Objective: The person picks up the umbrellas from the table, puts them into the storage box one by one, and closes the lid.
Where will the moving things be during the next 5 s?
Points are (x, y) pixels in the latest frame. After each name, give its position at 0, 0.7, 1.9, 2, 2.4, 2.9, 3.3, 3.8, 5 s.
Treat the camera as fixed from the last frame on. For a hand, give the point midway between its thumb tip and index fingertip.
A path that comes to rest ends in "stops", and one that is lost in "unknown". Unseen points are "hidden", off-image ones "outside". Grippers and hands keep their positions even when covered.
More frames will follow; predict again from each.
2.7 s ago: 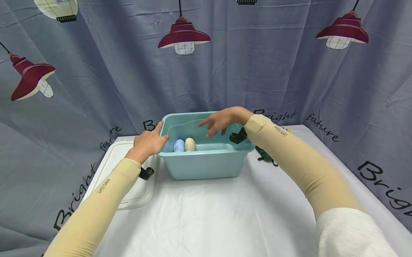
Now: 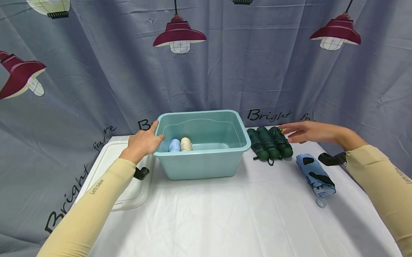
light blue folded umbrella with black patches: (315, 175) (315, 175) (315, 175) (315, 175) (315, 175) (314, 176) (313, 174) (312, 164) (296, 147)
right hand: (289, 134) (301, 144) (311, 157) (311, 158) (310, 161) (308, 161) (308, 159) (308, 149) (290, 133)

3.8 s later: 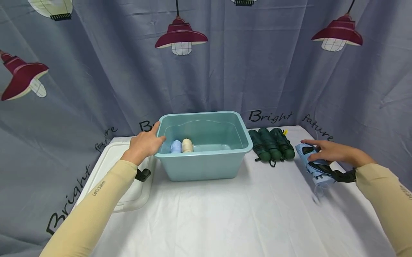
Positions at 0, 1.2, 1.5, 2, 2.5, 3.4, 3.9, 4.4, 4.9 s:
light blue folded umbrella with black patches: (315, 165) (298, 148) (293, 143) (279, 134) (271, 128) (253, 120) (242, 120) (233, 123) (225, 128)
right hand: (310, 150) (292, 134) (288, 129) (275, 120) (266, 112) (249, 107) (238, 107) (229, 110) (220, 116)

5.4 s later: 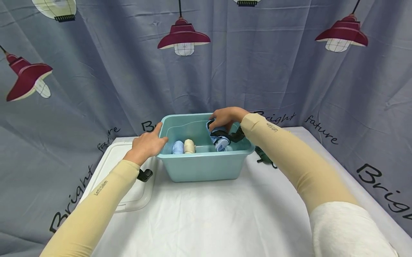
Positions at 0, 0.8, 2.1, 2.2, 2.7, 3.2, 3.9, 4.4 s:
light blue folded umbrella with black patches: (219, 136) (212, 144) (202, 148) stops
right hand: (214, 125) (209, 139) (202, 148) (202, 149) (201, 142) (203, 141) (203, 147) (204, 147)

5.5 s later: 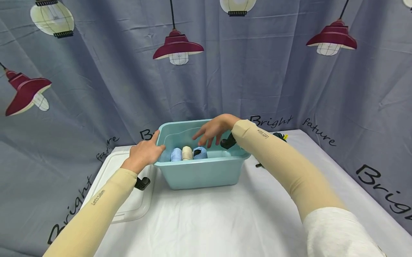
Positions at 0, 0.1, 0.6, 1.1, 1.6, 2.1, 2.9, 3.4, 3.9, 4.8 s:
right hand: (201, 143) (202, 142) (209, 136) (221, 133) (238, 127) (257, 123) (276, 123) (281, 125) (284, 130) (285, 134)

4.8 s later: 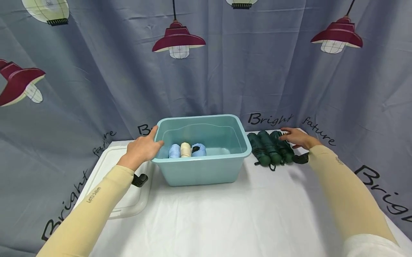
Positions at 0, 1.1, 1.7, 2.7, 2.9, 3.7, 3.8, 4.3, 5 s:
dark green folded umbrella with yellow tag: (283, 146) (285, 147) (286, 148) (285, 145) (285, 144) (286, 138) (286, 137) (283, 133) (276, 128)
right hand: (285, 133) (286, 138) (285, 139) (285, 137) (286, 135) (288, 129) (288, 128) (285, 123) (278, 116)

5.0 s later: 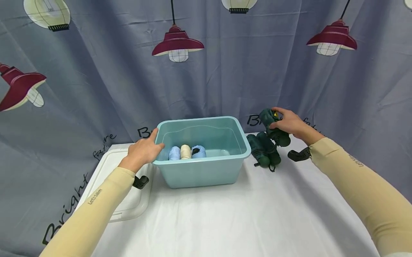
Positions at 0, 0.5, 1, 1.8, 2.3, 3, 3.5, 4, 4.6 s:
dark green folded umbrella with yellow tag: (275, 128) (270, 124) (261, 122) (242, 124) (231, 128) (220, 137) (217, 142) (215, 147) (213, 150)
right hand: (276, 117) (270, 112) (260, 110) (241, 114) (228, 119) (217, 134) (217, 140) (213, 143) (211, 145)

